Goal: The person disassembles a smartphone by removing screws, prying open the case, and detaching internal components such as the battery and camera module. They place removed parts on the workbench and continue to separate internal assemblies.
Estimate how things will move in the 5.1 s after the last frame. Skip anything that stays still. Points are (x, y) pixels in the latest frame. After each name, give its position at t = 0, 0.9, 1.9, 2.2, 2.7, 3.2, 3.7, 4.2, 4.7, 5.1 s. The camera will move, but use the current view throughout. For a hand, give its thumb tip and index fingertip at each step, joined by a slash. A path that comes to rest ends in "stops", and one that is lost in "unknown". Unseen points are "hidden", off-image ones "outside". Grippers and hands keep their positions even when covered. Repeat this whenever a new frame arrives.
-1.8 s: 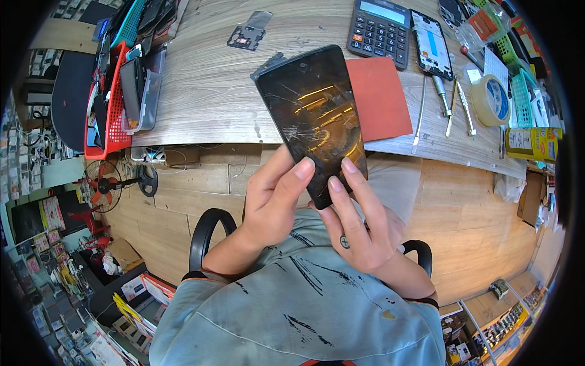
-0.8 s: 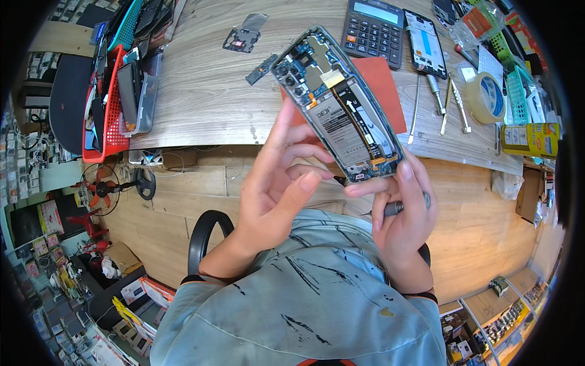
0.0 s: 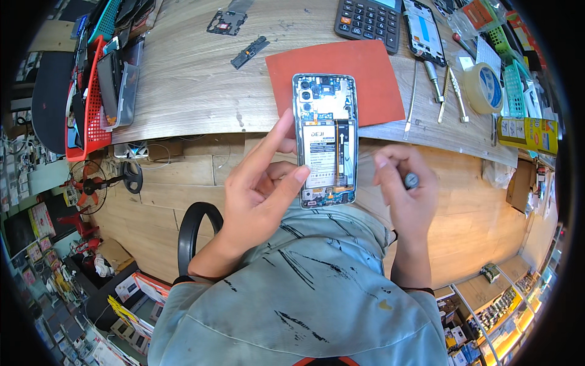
opened smartphone: (325, 139) (321, 145) (326, 152) (325, 154) (324, 155) (326, 154) (325, 151) (322, 151) (327, 142) (336, 150)
dark gray screwdriver: (411, 181) (380, 168) (374, 186) (367, 188) (385, 166) (387, 175) (387, 177) (370, 173) (359, 210) (455, 158)
small pale tape piece: (341, 114) (335, 126) (339, 143) (339, 144) (341, 144) (344, 145) (342, 143) (346, 140) (401, 135) (430, 133)
black and orange flex cable: (342, 156) (340, 165) hidden hidden hidden hidden (362, 159) (357, 158) (359, 165) (360, 171)
left hand: (302, 173)/(284, 113) (324, 178)/(316, 151) (345, 170)/(345, 153) (345, 169)/(341, 153) (347, 170)/(343, 155) (348, 172)/(346, 156) (350, 173)/(346, 150) (347, 179)/(341, 157) (350, 179)/(348, 160) (354, 175)/(352, 158)
right hand: (378, 158)/(379, 152) (350, 143)/(350, 127) (345, 157)/(353, 143) (341, 157)/(352, 144) (339, 156)/(355, 148) (344, 160)/(358, 149) (342, 159)/(360, 135) (344, 149)/(360, 124) (342, 167)/(350, 132) (433, 133)/(445, 119)

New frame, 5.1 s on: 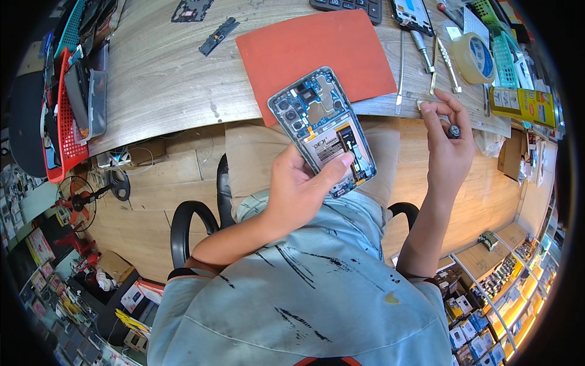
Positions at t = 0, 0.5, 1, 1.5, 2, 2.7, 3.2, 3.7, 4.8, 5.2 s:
opened smartphone: (324, 131) (321, 133) (316, 131) (307, 129) (312, 138) (313, 146) (306, 148) (308, 151) (325, 149) (326, 149)
dark gray screwdriver: (452, 131) (451, 144) (390, 168) (439, 165) (491, 163) (366, 168) (345, 168) (335, 140) (332, 113) (331, 116)
black and orange flex cable: (353, 152) (350, 155) (347, 153) (369, 175) (407, 129) (375, 62) stops
left hand: (346, 157)/(342, 138) (342, 162)/(337, 137) (339, 162)/(335, 132) (322, 157)/(320, 135) (319, 159)/(324, 137) (316, 163)/(320, 130) (316, 161)/(319, 125) (320, 163)/(323, 120) (324, 160)/(331, 127) (324, 161)/(331, 127)
right hand: (426, 105)/(438, 91) (421, 108)/(428, 96) (352, 141)/(351, 123) (381, 192)/(390, 196) (448, 112)/(456, 100) (332, 143)/(325, 126) (322, 147)/(319, 135) (316, 136)/(317, 124) (321, 85)/(332, 75) (316, 95)/(332, 79)

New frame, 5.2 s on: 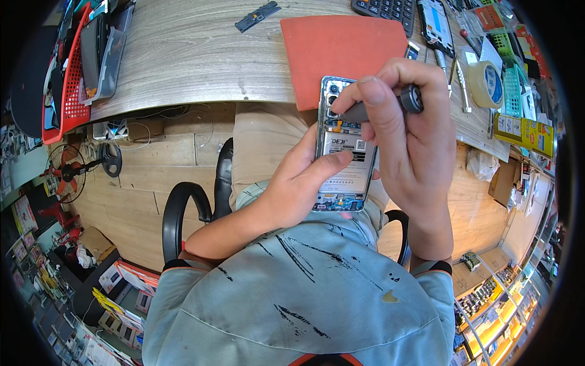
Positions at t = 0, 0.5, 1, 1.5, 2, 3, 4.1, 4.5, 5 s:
opened smartphone: (347, 144) (347, 144) (342, 145) (349, 143) (348, 142) (343, 144) (349, 141) (342, 144) (330, 160)
dark gray screwdriver: (370, 110) (364, 113) (373, 114) (382, 115) (382, 116) (359, 114) (403, 114) (426, 73) (402, 96)
left hand: (346, 154)/(353, 124) (347, 153)/(352, 125) (345, 151)/(351, 119) (347, 151)/(354, 123) (346, 151)/(353, 123) (345, 150)/(354, 122) (349, 151)/(357, 127) (342, 155)/(351, 128) (328, 174)/(339, 148)
right hand: (362, 88)/(375, 77) (357, 93)/(371, 82) (347, 112)/(347, 88) (359, 101)/(364, 85) (357, 106)/(361, 88) (353, 127)/(345, 90) (401, 126)/(400, 99) (413, 79)/(419, 58) (403, 98)/(387, 65)

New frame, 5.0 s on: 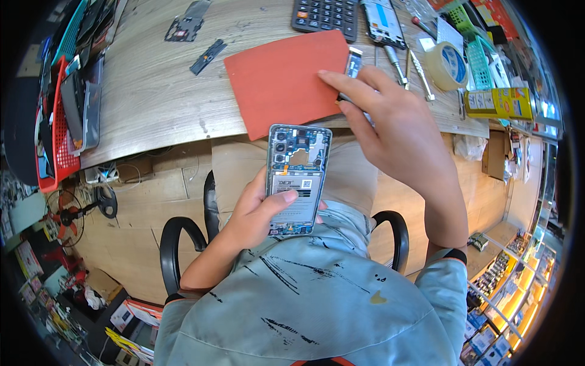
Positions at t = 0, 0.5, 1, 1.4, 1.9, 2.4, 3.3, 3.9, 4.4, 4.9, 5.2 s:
opened smartphone: (296, 178) (293, 174) (307, 197) (311, 200) (295, 178) (297, 169) (302, 172) (303, 174) (312, 180) (300, 175) (296, 174)
dark gray screwdriver: (352, 103) (365, 107) (380, 112) (390, 157) (382, 165) (356, 188) (342, 203) (366, 180) (372, 180) (361, 174) (355, 177)
left hand: (295, 192)/(304, 165) (293, 189)/(305, 158) (307, 210)/(311, 182) (310, 211)/(318, 185) (304, 191)/(317, 170) (304, 183)/(308, 172) (310, 190)/(310, 169) (310, 194)/(312, 173) (312, 195)/(311, 167) (308, 191)/(307, 169) (309, 189)/(307, 171)
right hand: (354, 104)/(331, 77) (350, 111)/(326, 75) (385, 130)/(364, 99) (374, 168)/(362, 146) (356, 168)/(352, 151) (331, 174)/(328, 156) (331, 173)/(333, 159) (334, 167)/(339, 156) (333, 176)/(336, 168) (323, 173)/(332, 162) (322, 173)/(330, 162)

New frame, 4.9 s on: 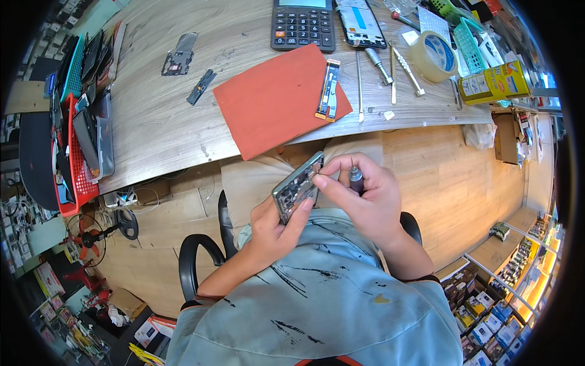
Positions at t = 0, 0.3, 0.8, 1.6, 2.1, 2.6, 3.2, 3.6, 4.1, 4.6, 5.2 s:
opened smartphone: (298, 187) (293, 186) (300, 190) (303, 197) (294, 177) (292, 173) (295, 173) stops
dark gray screwdriver: (356, 179) (353, 183) (374, 167) (355, 157) (390, 140) (400, 65) (367, 62) stops
gold tweezers: (393, 74) (393, 74) (393, 74) (393, 74) (393, 74) (393, 74) (397, 74) (406, 72) (391, 67) (386, 89) (374, 137)
silver screwdriver: (408, 70) (408, 70) (408, 70) (408, 70) (408, 70) hidden hidden hidden (390, 76) (379, 67) (379, 67)
left hand: (307, 201)/(304, 180) (307, 199)/(304, 182) (300, 189)/(310, 179) (304, 186)/(313, 176) (295, 164)/(301, 156) (295, 159)/(302, 152) (297, 157)/(306, 154) (296, 155)/(306, 151) (298, 155)/(309, 154) stops
right hand: (317, 183)/(325, 172) (315, 183)/(322, 171) (337, 172)/(340, 156) (363, 167)/(347, 133) (385, 147)/(398, 135) (402, 59)/(402, 48) (396, 54)/(403, 46) (407, 42)/(403, 36) (403, 42)/(392, 42) (441, 40)/(426, 20) (344, 138)/(334, 116)

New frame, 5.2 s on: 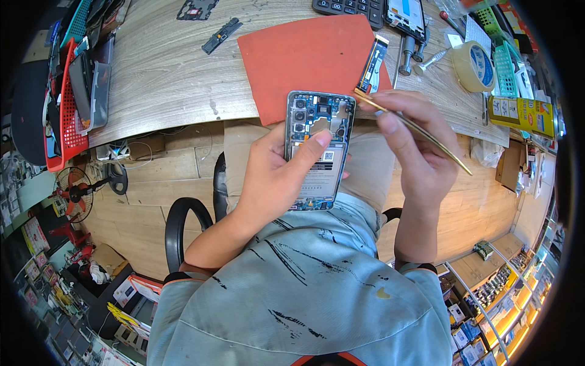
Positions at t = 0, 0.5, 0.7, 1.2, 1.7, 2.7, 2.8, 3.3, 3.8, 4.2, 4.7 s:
opened smartphone: (318, 149) (319, 149) (318, 149) (318, 150) (318, 149) (313, 166) (312, 169) (309, 170) (303, 165) (304, 156) (306, 154)
gold tweezers: (413, 131) (399, 135) (396, 137) (396, 141) (390, 149) (408, 161) (408, 164) (360, 141) (343, 51) (424, 17) (407, 152)
SIM card tray: hidden hidden hidden hidden hidden hidden hidden (343, 114) (336, 60) (327, 47) (327, 47)
left hand: (328, 132)/(334, 129) (328, 133)/(334, 129) (328, 132)/(334, 128) (327, 131)/(334, 128) (329, 129)/(334, 124) (321, 165)/(322, 149) (318, 170)/(319, 150) (315, 166)/(322, 150) (313, 153)/(320, 146) (313, 143)/(320, 131) (313, 149)/(319, 129)
right hand: (383, 124)/(377, 97) (363, 129)/(360, 109) (358, 134)/(359, 110) (363, 123)/(360, 108) (360, 128)/(358, 113) (368, 124)/(354, 114) (363, 129)/(348, 120) (365, 110)/(341, 94) (349, 45)/(334, 38) (379, 42)/(366, 21) (377, 155)/(370, 136)

